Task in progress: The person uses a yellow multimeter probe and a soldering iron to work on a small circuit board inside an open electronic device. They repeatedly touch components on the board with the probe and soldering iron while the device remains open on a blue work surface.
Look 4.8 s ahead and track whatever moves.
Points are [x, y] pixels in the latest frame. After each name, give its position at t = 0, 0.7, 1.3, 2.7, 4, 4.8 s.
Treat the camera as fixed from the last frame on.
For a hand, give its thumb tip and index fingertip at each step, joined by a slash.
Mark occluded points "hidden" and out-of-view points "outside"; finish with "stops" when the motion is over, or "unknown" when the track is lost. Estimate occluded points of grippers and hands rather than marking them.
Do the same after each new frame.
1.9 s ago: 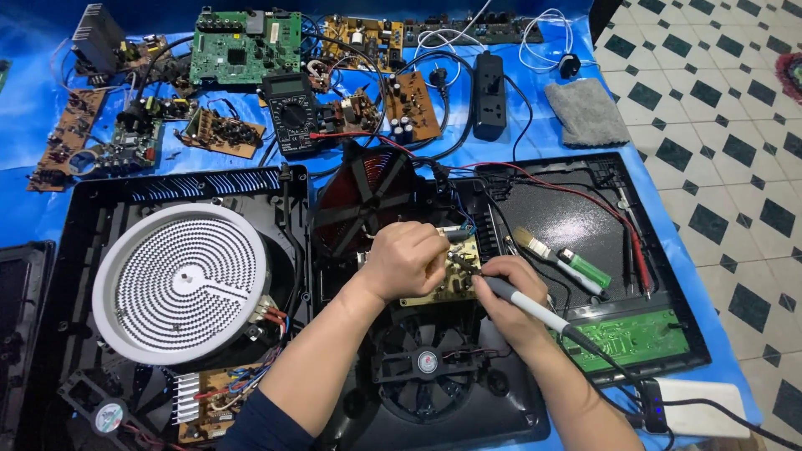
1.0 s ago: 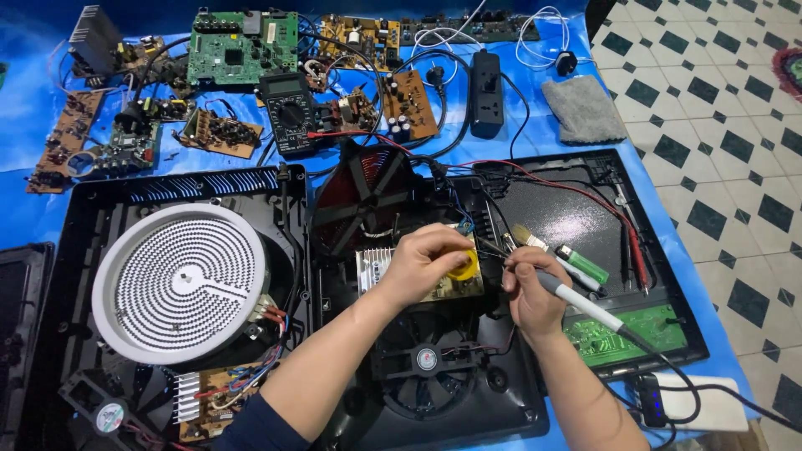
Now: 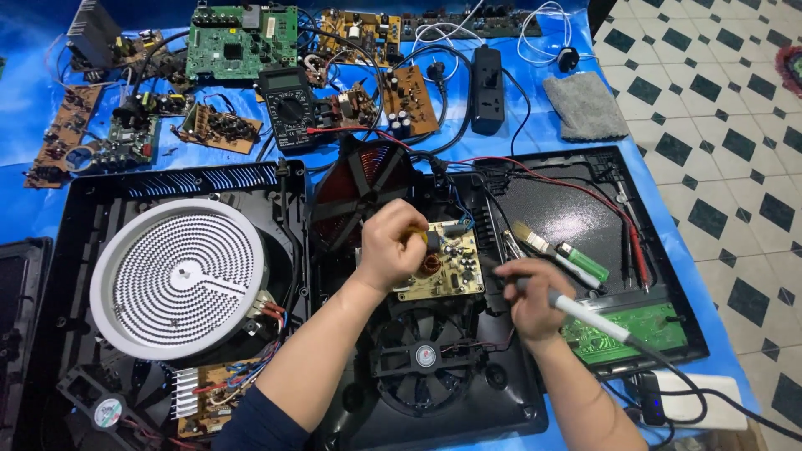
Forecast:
grey and white soldering iron: [570, 307] [524, 313] [481, 346] hidden hidden [562, 242]
yellow solder wire spool: [417, 234] hidden hidden hidden hidden [437, 234]
left hand: [411, 234]/[428, 231] [427, 247]/[435, 248] [427, 250]/[436, 248] [430, 249]/[433, 248] [425, 246]/[434, 244] [428, 228]/[440, 223]
right hand: [533, 268]/[514, 272] [472, 276]/[475, 281] [446, 294]/[453, 300] [626, 411]/[614, 415] [752, 399]/[690, 370] [518, 215]/[507, 233]

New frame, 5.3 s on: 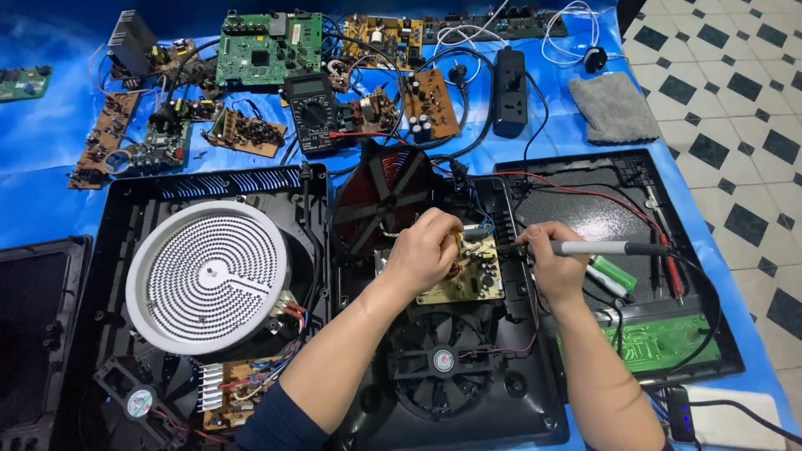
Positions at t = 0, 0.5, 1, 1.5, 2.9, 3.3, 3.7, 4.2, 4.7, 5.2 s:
grey and white soldering iron: [579, 248] [581, 249] [586, 251] [563, 262] [547, 276] [552, 267] [571, 267] stops
left hand: [448, 234]/[460, 231] [449, 236]/[463, 233] [447, 235]/[461, 234] [452, 246]/[463, 246] [449, 247]/[459, 245] [449, 248]/[459, 248] [452, 251]/[463, 250] [452, 249]/[462, 248] [456, 253]/[465, 253] [459, 254]/[468, 252]
right hand: [531, 221]/[523, 241] [535, 222]/[525, 245] [536, 224]/[526, 250] [516, 236]/[513, 261] [499, 250]/[497, 270] [504, 244]/[500, 263] [527, 244]/[515, 266] [519, 244]/[512, 266] [528, 239]/[518, 264] [521, 241]/[515, 265]

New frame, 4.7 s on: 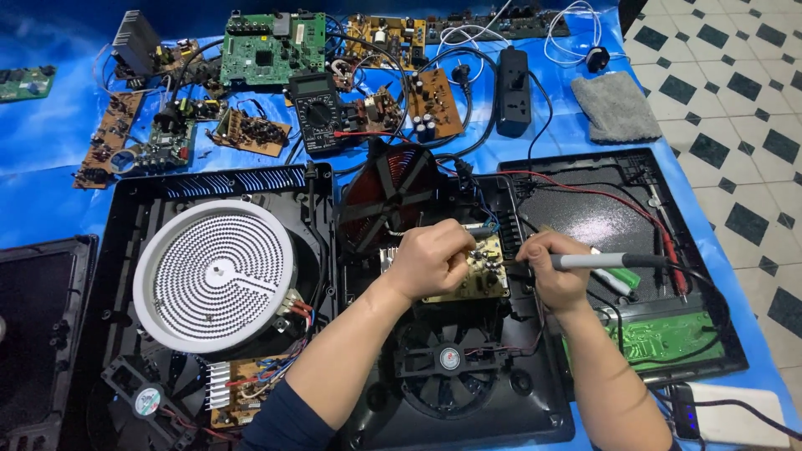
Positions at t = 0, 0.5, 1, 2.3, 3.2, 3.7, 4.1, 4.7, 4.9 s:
grey and white soldering iron: [576, 261] [573, 261] [564, 258] [568, 266] [547, 276] [552, 271] stops
right hand: [532, 237]/[522, 263] [525, 239]/[519, 263] [517, 241]/[516, 264] [516, 245]/[516, 271] [496, 254]/[499, 274] stops

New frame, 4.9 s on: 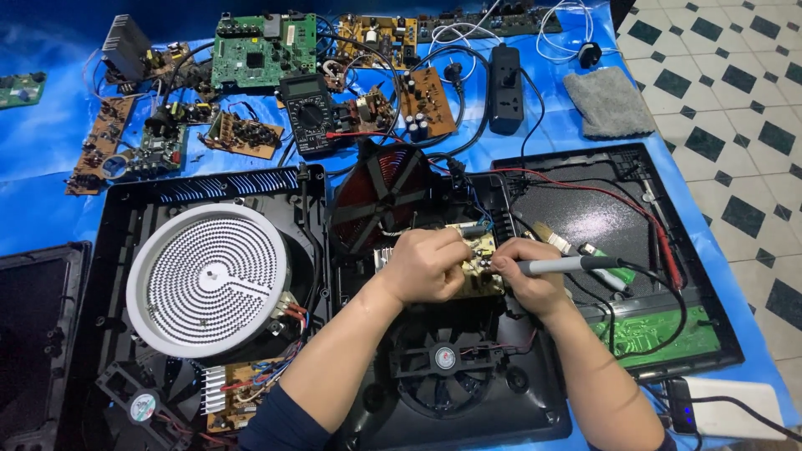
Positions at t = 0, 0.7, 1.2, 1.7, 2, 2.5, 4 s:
grey and white soldering iron: [546, 266] [546, 265] [552, 267] [554, 261] [546, 260] [559, 271] [572, 281]
yellow solder wire spool: hidden hidden hidden hidden [383, 290] [405, 284] [436, 301]
left hand: [455, 263]/[459, 263] [455, 262]/[457, 264] [450, 257]/[455, 257] [418, 254]/[427, 247] [393, 289]/[396, 272] [423, 282]/[423, 271] [446, 297]/[444, 281]
right hand: [493, 250]/[495, 274] [492, 250]/[494, 274] [496, 250]/[496, 273] [483, 265]/[495, 266] [483, 270]/[494, 266] [497, 261]/[509, 265] [501, 271]/[502, 275]

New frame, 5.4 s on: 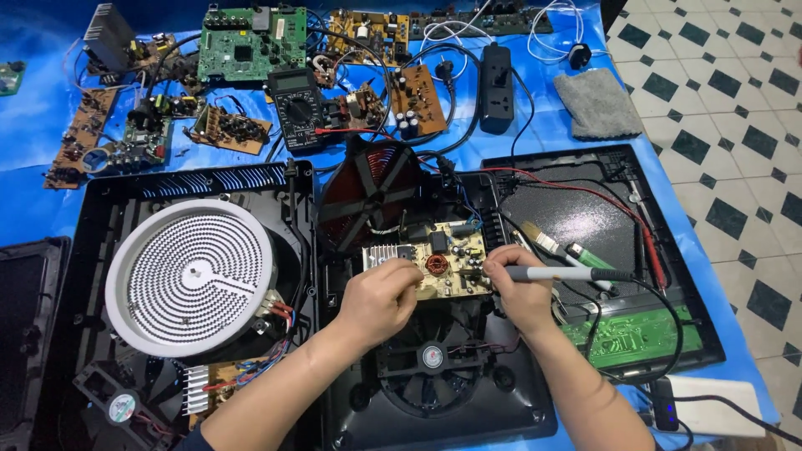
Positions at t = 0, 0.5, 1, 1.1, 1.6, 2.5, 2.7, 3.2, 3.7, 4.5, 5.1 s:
grey and white soldering iron: [545, 273] [545, 278] [561, 277] [559, 277] [563, 270] [552, 276] [550, 276] [546, 276] [543, 277] [543, 276] [559, 289]
yellow solder wire spool: hidden hidden [403, 285] [402, 284] [402, 286] [401, 289] [405, 289] [412, 288] [409, 288] [409, 288] [429, 283]
left hand: [412, 281]/[422, 282] [415, 285]/[425, 284] [410, 282]/[423, 273] [410, 280]/[424, 270] [418, 285]/[426, 280] [414, 285]/[423, 280] [416, 285]/[426, 281] [420, 287]/[428, 280] [421, 286]/[428, 279] [421, 285]/[427, 278] [437, 273]/[439, 263]
right hand: [482, 258]/[489, 270] [474, 265]/[486, 269] [494, 257]/[499, 269] [483, 262]/[498, 264] [489, 264]/[506, 269] [485, 263]/[496, 271] [483, 262]/[493, 270] [480, 265]/[490, 272] [477, 267]/[488, 274] [475, 266]/[486, 270] [487, 277]/[489, 260]

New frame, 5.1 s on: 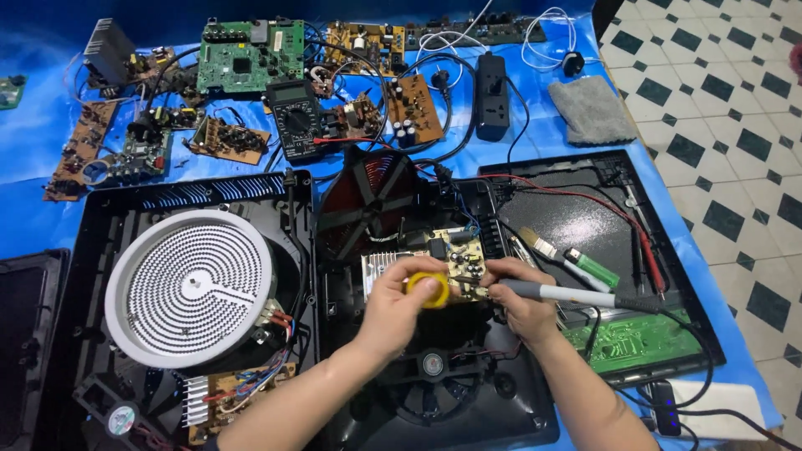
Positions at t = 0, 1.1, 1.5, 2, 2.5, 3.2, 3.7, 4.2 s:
grey and white soldering iron: [558, 293] [574, 290] [573, 287] [569, 280] [573, 283] [568, 290] [561, 294] [550, 291]
right hand: [486, 282]/[488, 265] [502, 266]/[508, 278] [505, 261]/[509, 274] [500, 270]/[497, 255] [503, 265]/[503, 274] [499, 269]/[501, 278] [508, 263]/[505, 279] [492, 262]/[496, 281]

